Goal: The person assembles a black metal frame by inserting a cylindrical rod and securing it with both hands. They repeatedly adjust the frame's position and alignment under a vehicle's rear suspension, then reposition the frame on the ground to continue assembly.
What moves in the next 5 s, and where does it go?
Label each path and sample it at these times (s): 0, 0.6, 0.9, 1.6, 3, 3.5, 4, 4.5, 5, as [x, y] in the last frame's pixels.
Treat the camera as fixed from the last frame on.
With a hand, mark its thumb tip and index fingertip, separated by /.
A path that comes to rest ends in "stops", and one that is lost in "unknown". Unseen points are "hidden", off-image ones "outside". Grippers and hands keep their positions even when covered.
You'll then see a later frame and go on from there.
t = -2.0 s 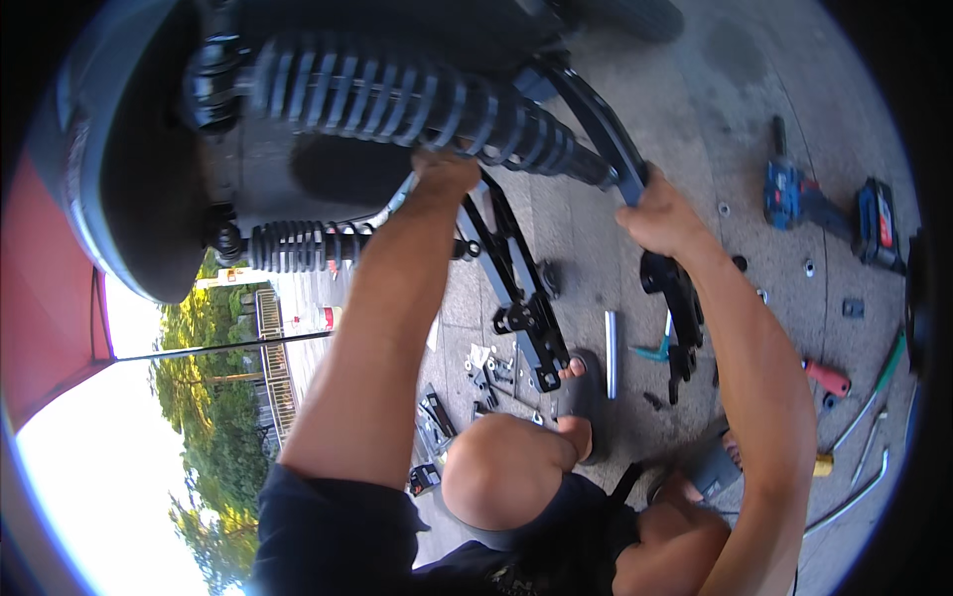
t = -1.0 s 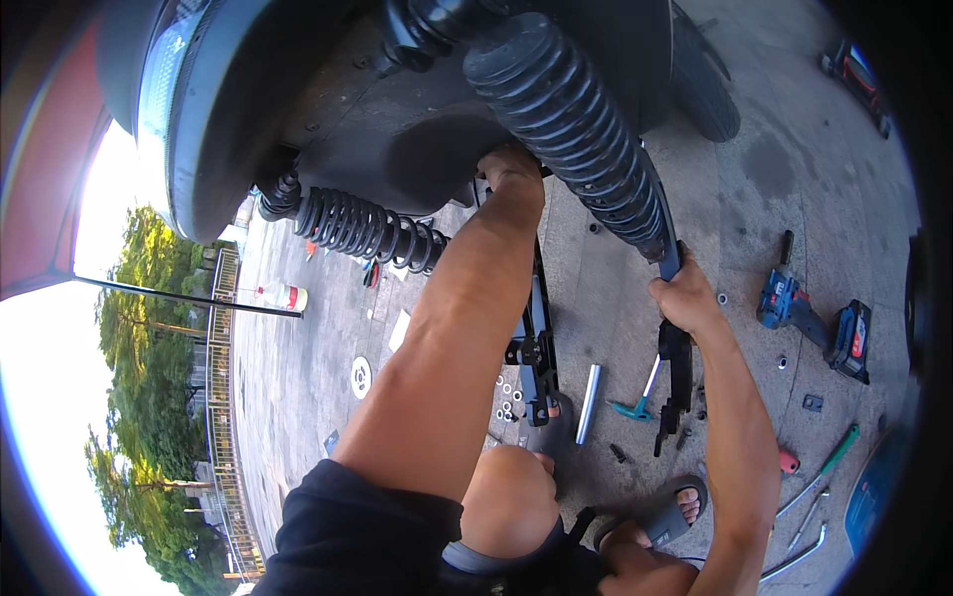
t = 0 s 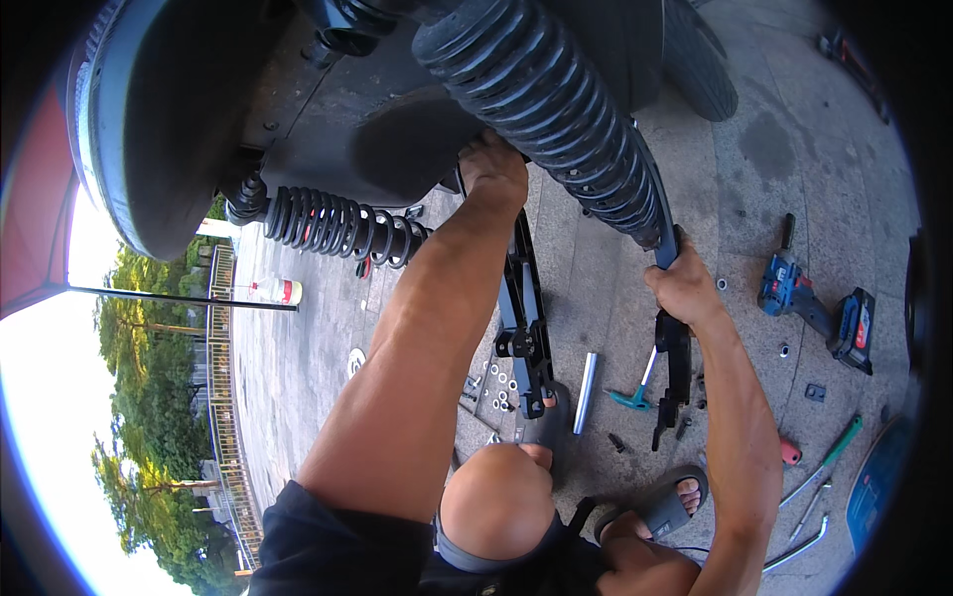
black U-shaped metal swingarm frame: [664, 241] [663, 244] [657, 251] [659, 256] [633, 205] [518, 278] [520, 271] [517, 271] [507, 270]
left hand: [510, 172]/[499, 143] [505, 161]/[503, 154] [496, 169]/[499, 161] [630, 328]/[621, 264] [637, 306]/[660, 300] unknown
right hand: [656, 272]/[666, 240] [652, 273]/[672, 243] [645, 277]/[670, 244] [639, 276]/[668, 251] [513, 160]/[517, 143] [513, 123]/[521, 113] [502, 108]/[501, 85] [498, 110]/[496, 95] [497, 118]/[498, 110]

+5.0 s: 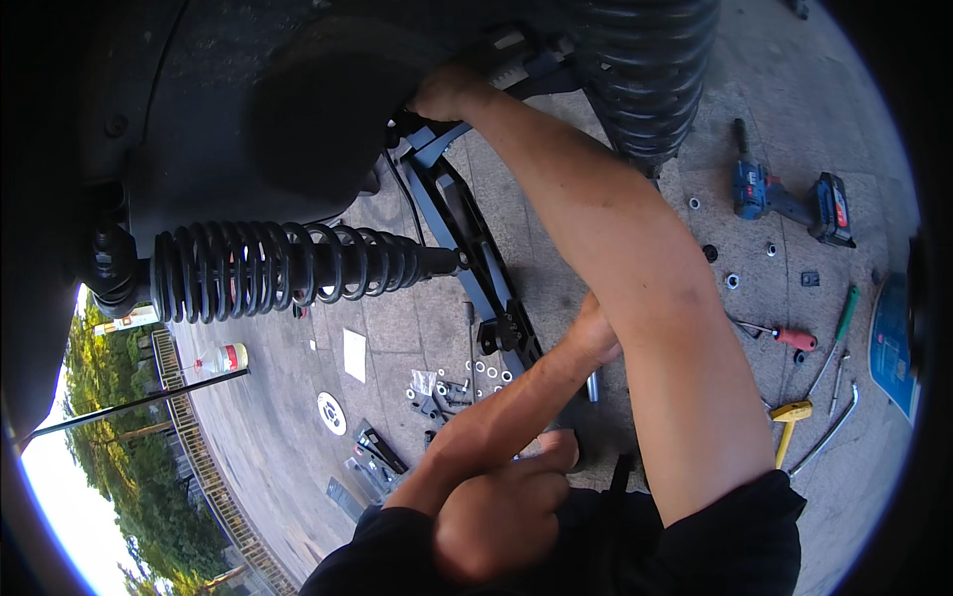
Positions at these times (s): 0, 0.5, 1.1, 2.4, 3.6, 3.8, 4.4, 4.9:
black U-shaped metal swingarm frame: [476, 256] [477, 257] [476, 259] [625, 176] [632, 260] stops
small black bushing: hidden hidden hidden [547, 176] [564, 173] [565, 172] [566, 174] [573, 170]
small metal washer: hidden hidden hidden [520, 180] [539, 178] [539, 178] [541, 180] [549, 176]
left hand: [641, 286]/[653, 269] [637, 282]/[646, 266] [637, 288]/[650, 274] [624, 280]/[629, 260] [491, 380]/[487, 375] [490, 383]/[484, 377] [502, 368]/[492, 365] [465, 375]/[460, 372]
right hand: [408, 90]/[405, 83] [419, 94]/[417, 92] [416, 94]/[416, 89] [537, 184]/[536, 170] [548, 179]/[544, 159] [548, 179]/[545, 161] [551, 180]/[546, 163] [557, 178]/[553, 159]

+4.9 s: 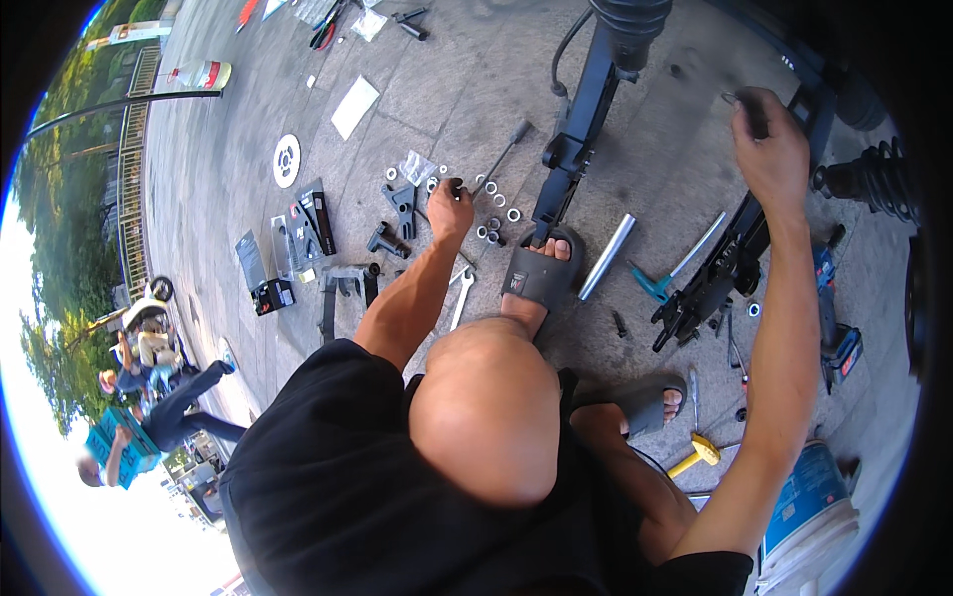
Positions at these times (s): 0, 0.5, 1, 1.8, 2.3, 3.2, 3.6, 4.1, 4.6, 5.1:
silver metal tube: [606, 256] [606, 256] [606, 256] [656, 223] [670, 183] [676, 166] [677, 166] [676, 165] [678, 169] [676, 207]
small black bushing: [753, 115] [754, 120] [750, 120] [722, 147] [714, 148] [713, 157] [712, 158] [710, 156] [709, 149] hidden
small metal washer: [730, 97] [729, 103] [724, 106] [688, 144] [681, 151] [679, 159] [677, 159] [675, 156] [674, 149] [670, 133]
left hand: [462, 189]/[457, 183] [441, 173]/[432, 167] [499, 212]/[495, 204] [656, 233]/[649, 201] [659, 216]/[658, 175] [656, 188]/[662, 156] [657, 188]/[663, 157] [656, 188]/[661, 156] [656, 195]/[659, 161] [668, 212]/[672, 181]
right hand: [737, 105]/[744, 92] [736, 110]/[740, 94] [732, 112]/[737, 95] [711, 150]/[711, 136] [710, 167]/[699, 143] [703, 179]/[687, 146] [701, 179]/[687, 147] [700, 178]/[684, 143] [699, 171]/[684, 137] [697, 151]/[678, 126]

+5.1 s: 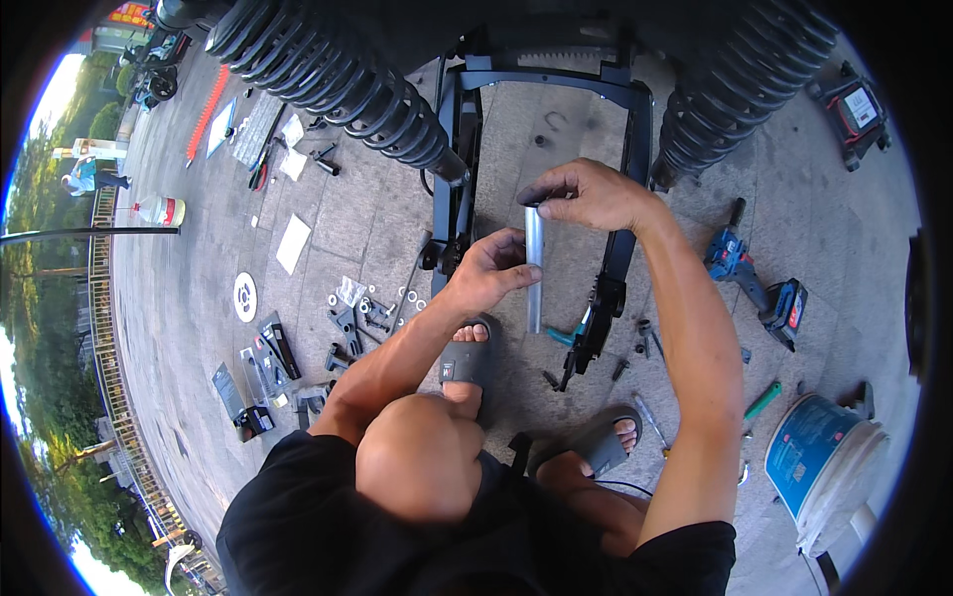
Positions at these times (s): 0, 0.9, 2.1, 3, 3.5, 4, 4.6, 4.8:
black U-shaped metal swingarm frame: [634, 156] [634, 156] [634, 156] [626, 214] [629, 194] [631, 195] [643, 192] [644, 195]
silver metal tube: [533, 268] [532, 269] [526, 326] [534, 326] stops
small metal washer: [532, 204] [519, 193] hidden [549, 253] stops
left hand: [539, 273]/[538, 246] [532, 264]/[531, 242] [528, 325]/[518, 310] [459, 270]/[449, 253] [457, 268]/[447, 255] [459, 268]/[448, 253] [405, 243]/[411, 223] [343, 85]/[363, 80]
right hand: [543, 213]/[527, 198] [532, 194]/[526, 193] [536, 180]/[534, 175] [632, 283]/[655, 255] [590, 246]/[634, 213] [582, 253]/[639, 207] [618, 243]/[641, 200] [619, 244]/[640, 201]

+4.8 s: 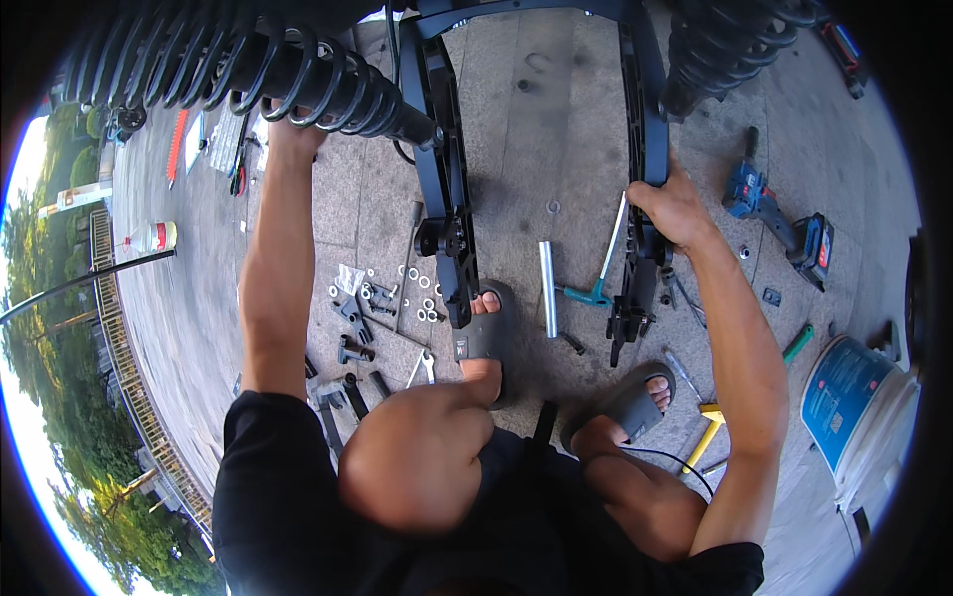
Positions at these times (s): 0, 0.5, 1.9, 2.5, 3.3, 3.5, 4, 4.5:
left hand: [293, 69]/[315, 59] [301, 11]/[318, 1] [316, 11]/[337, 5] [318, 6]/[340, 1] [324, 12]/[339, 6] [341, 107]/[347, 106] [481, 48]/[475, 15] [441, 25]/[436, 10]

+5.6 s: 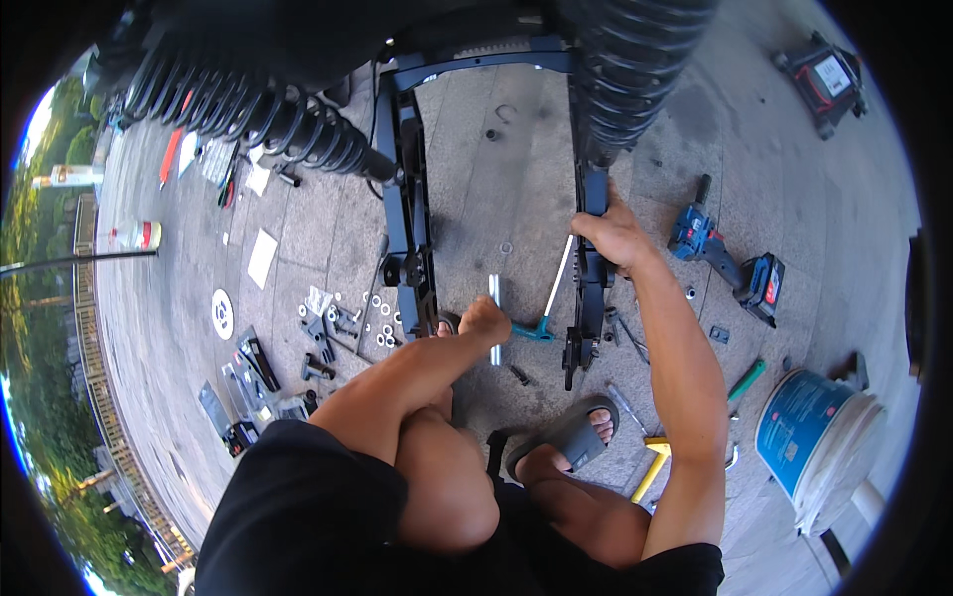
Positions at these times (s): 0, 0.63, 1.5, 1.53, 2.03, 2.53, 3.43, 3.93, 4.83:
black U-shaped metal swingarm frame: [591, 179] [601, 160] [604, 160] [603, 161] [603, 161] [606, 168] [601, 168] [601, 176] [585, 190]
silver metal tube: [494, 317] [501, 27] [527, 12] [527, 12] [531, 16] [529, 88] [482, 43] [506, 311] [475, 319]
left hand: [509, 305]/[487, 302] [486, 11]/[493, 13] [479, 6]/outside [479, 6]/[488, 0] [476, 6]/[487, 2] [532, 30]/[521, 45] [485, 71]/[452, 63] [508, 324]/[497, 312] [338, 37]/[349, 41]
right hand: [573, 220]/[596, 173] [584, 219]/[599, 184] [587, 223]/[598, 192] [586, 223]/[597, 191] [586, 223]/[599, 190] [587, 227]/[600, 194] [588, 224]/[599, 193] [584, 226]/[606, 183] [569, 236]/[599, 191]

